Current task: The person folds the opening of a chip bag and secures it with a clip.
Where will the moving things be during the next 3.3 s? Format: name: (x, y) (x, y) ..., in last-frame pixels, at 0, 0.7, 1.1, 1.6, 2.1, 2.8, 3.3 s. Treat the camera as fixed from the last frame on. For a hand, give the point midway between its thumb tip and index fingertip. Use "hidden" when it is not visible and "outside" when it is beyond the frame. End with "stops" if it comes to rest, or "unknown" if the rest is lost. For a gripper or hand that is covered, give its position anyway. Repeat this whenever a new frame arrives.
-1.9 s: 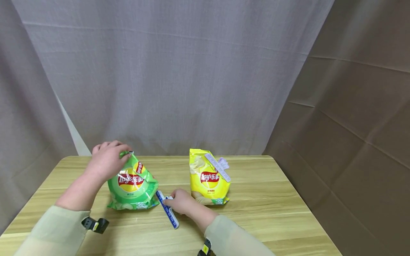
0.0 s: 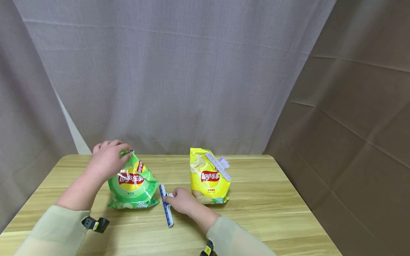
blue and white bag clip: (167, 205) (167, 192) (164, 187) (163, 185) (159, 183) stops
right hand: (176, 199) (176, 186) (175, 185) (175, 182) (172, 183) (172, 181) (171, 178)

